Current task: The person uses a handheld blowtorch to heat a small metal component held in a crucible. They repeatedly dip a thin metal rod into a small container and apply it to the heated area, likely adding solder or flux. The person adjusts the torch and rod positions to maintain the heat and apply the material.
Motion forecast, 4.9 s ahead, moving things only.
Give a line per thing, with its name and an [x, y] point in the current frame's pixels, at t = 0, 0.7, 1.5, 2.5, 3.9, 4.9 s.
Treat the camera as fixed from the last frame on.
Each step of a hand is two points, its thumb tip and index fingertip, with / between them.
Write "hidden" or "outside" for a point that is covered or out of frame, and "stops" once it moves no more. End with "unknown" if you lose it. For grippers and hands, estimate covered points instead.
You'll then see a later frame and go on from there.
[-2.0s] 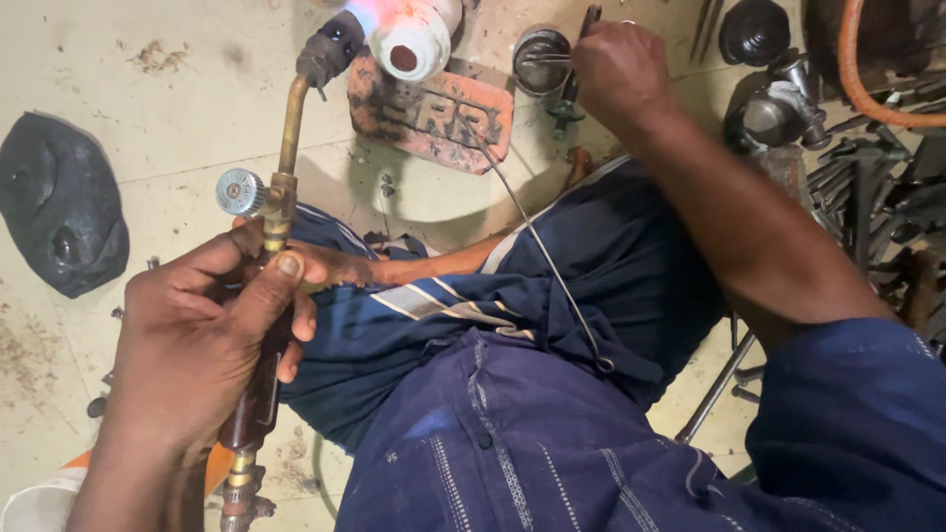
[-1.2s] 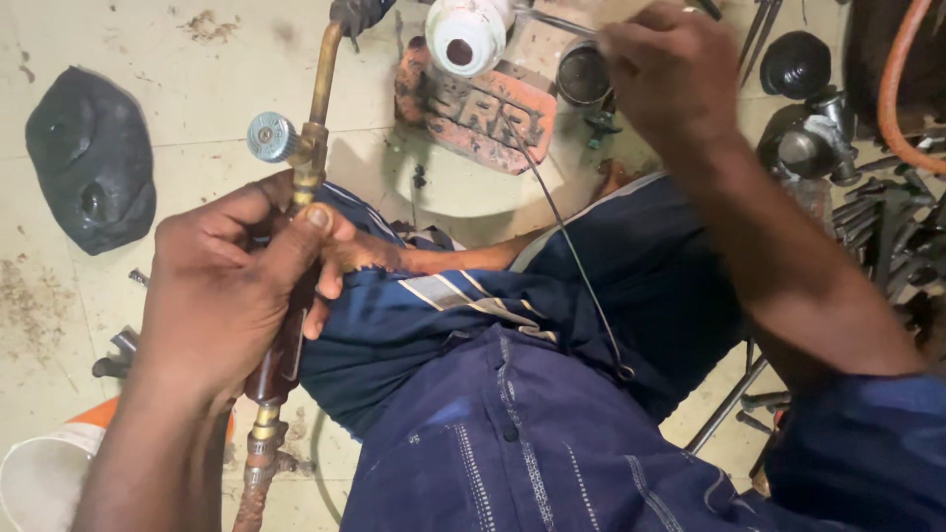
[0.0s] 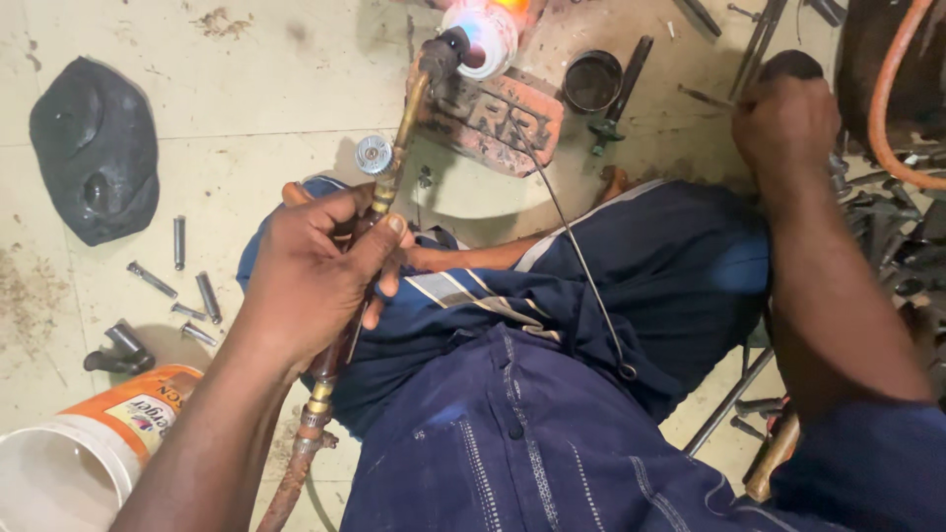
brass blowtorch with hose: [383, 195] [394, 188] [406, 189] [405, 198] [388, 195] [399, 207]
thin metal rod with looped end: [575, 248] [575, 248] [575, 248] [575, 248] hidden [432, 137]
metal tweezers: [724, 103] [572, 30] [690, 88] [755, 135] [734, 175] [734, 175]
left hand: [398, 219]/[408, 239] [414, 212]/[423, 233] [419, 214]/[427, 238] [421, 224]/[428, 239] [405, 224]/[417, 244] [412, 231]/[420, 251]
right hand: [755, 103]/[749, 93] [604, 40]/[592, 37] [722, 124]/[721, 110] [771, 149]/[776, 137] [587, 236]/[562, 194] [387, 173]/[388, 120]

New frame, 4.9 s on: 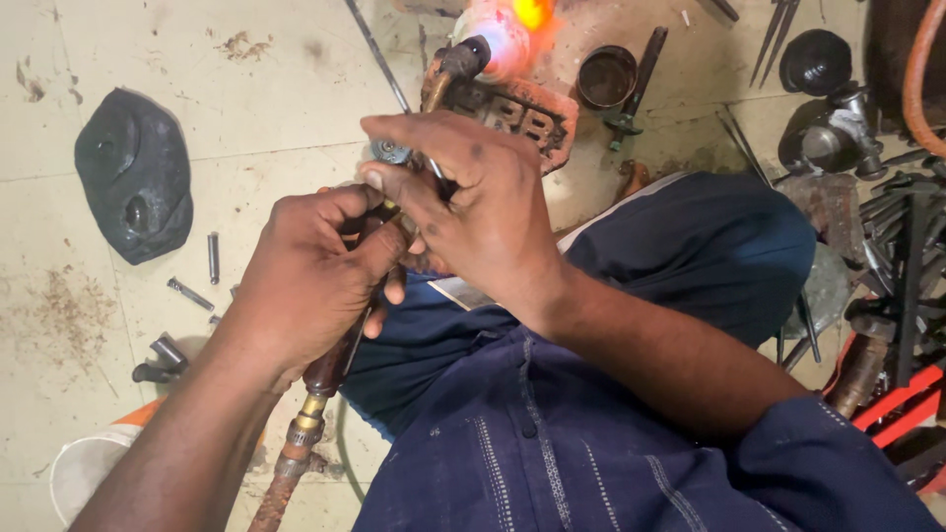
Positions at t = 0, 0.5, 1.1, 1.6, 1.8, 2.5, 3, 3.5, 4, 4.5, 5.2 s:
brass blowtorch with hose: [393, 204] [383, 195] [379, 199] [377, 198] [375, 198] [384, 198] stops
thin metal rod with looped end: [414, 130] [556, 120] [676, 112] [656, 113] [662, 113] [668, 121] stops
left hand: [408, 227]/[418, 248] [402, 221]/[413, 246] [399, 227]/[412, 242] [392, 224]/[410, 236] [392, 224]/[406, 245] [402, 226]/[418, 227] [397, 225]/[413, 237] [397, 228]/[414, 234] [400, 228]/[413, 235] [393, 226]/[408, 241] [398, 230]/[414, 219]
right hand: [378, 171]/[375, 119] [601, 134]/[585, 86] [705, 123]/[694, 121] [682, 126]/[669, 122] [687, 125]/[674, 123] [696, 132]/[683, 125] [681, 127]/[677, 131] [688, 127]/[681, 129] [683, 133]/[674, 124] [689, 125]/[682, 122] [686, 133]/[681, 124]

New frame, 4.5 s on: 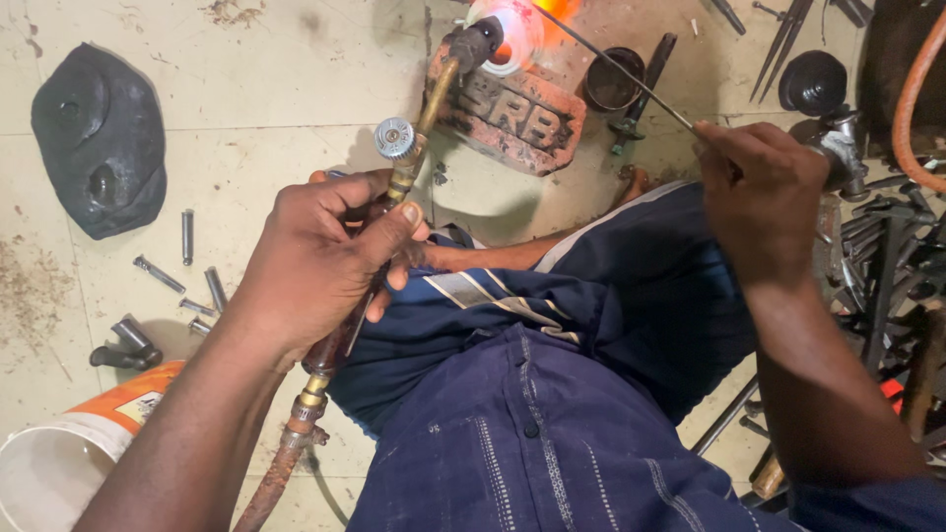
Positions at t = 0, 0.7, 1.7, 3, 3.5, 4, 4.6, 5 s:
thin metal rod with looped end: [690, 126] [688, 132] [689, 107] [688, 111] [692, 110] [692, 105] [699, 103] [698, 99]
left hand: [417, 211]/[427, 227] [421, 215]/[434, 206] [417, 215]/[428, 226] [417, 214]/[431, 213] [418, 212]/[427, 229] stops
right hand: [705, 138]/[698, 134] [702, 145]/[698, 135] [703, 117]/[697, 110] [704, 123]/[698, 120] [703, 114]/[700, 110] [708, 111]/[700, 113] [709, 102]/[707, 101] [711, 97]/[708, 98]

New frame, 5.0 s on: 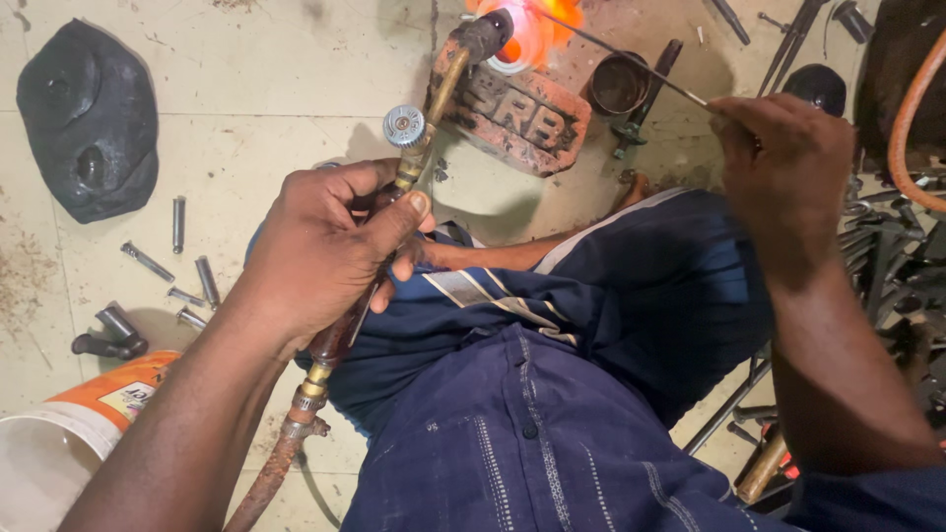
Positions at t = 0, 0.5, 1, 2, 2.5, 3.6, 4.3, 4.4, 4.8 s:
thin metal rod with looped end: [707, 105] [707, 102] [708, 100] [712, 78] [717, 74] [728, 48] [725, 40] stops
right hand: [720, 103]/[716, 104] [723, 107]/[718, 104] [723, 99]/[717, 99] [734, 81]/[722, 83] [741, 82]/[724, 81] [768, 62]/[742, 48] [765, 51]/[741, 39] stops

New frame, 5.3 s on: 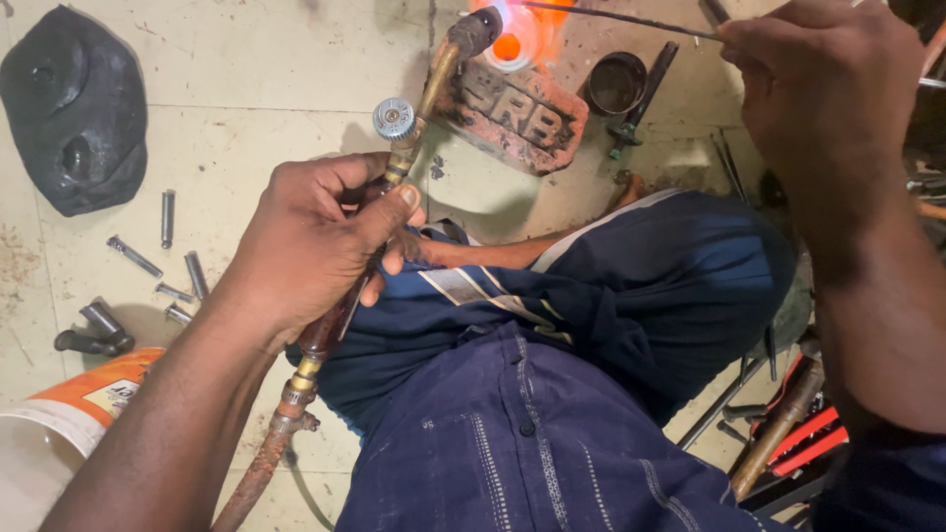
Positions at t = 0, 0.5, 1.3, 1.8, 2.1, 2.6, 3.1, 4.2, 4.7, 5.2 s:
brass blowtorch with hose: [396, 166] [395, 164] [394, 161] [395, 163] [399, 165] [429, 183] [430, 189] [417, 187] stops
thin metal rod with looped end: [717, 37] [723, 42] [730, 42] [720, 46] [729, 51] [709, 148] [694, 140] [691, 128] stops
left hand: [417, 194]/[423, 216] [414, 190]/[420, 216] [414, 190]/[420, 216] [414, 194]/[420, 216] [419, 195]/[425, 217] [446, 216]/[453, 224] [445, 220]/[449, 239] [433, 216]/[440, 232] [437, 216]/[444, 230] [440, 213]/[444, 235]
right hand: [759, 54]/[743, 42] [754, 54]/[741, 45] [756, 61]/[745, 51] [749, 54]/[743, 47] [748, 66]/[743, 59] [712, 167]/[720, 161] [699, 154]/[699, 144] [697, 141]/[701, 133] [698, 142]/[696, 132] [693, 135]/[694, 127]

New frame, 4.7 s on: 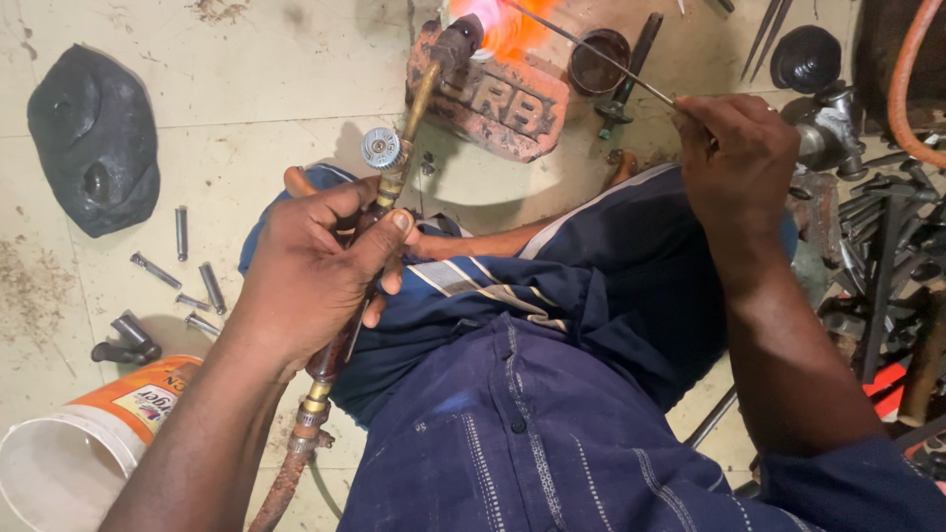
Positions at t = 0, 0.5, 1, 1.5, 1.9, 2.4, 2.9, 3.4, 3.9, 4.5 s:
brass blowtorch with hose: [389, 188] [391, 186] [371, 183] [377, 187] [372, 184] [364, 183] [311, 198] [372, 227] [424, 246] [253, 201]
thin metal rod with looped end: [674, 103] [669, 98] [676, 81] [681, 70] [681, 69] [683, 67] [626, 210] [560, 226] stops
metal tweezers: [721, 132] [721, 132] [721, 132] [721, 132] [721, 132] [721, 132] [721, 132] [721, 132] [721, 132] [664, 111]
left hand: [405, 217]/[417, 229] [409, 214]/[418, 235] [389, 210]/[403, 231] [393, 216]/[403, 228] [389, 213]/[400, 225] [385, 211]/[399, 223] [334, 222]/[353, 217] [394, 263]/[400, 214] [443, 265]/[437, 261] [275, 211]/[281, 197]
right hand: [685, 115]/[682, 105] [678, 108]/[678, 100] [689, 91]/[686, 85] [698, 84]/[687, 75] [699, 85]/[689, 73] [699, 78]/[692, 69] [642, 233]/[633, 215] [481, 251]/[480, 200] [415, 233]/[395, 203] [687, 137]/[706, 129]

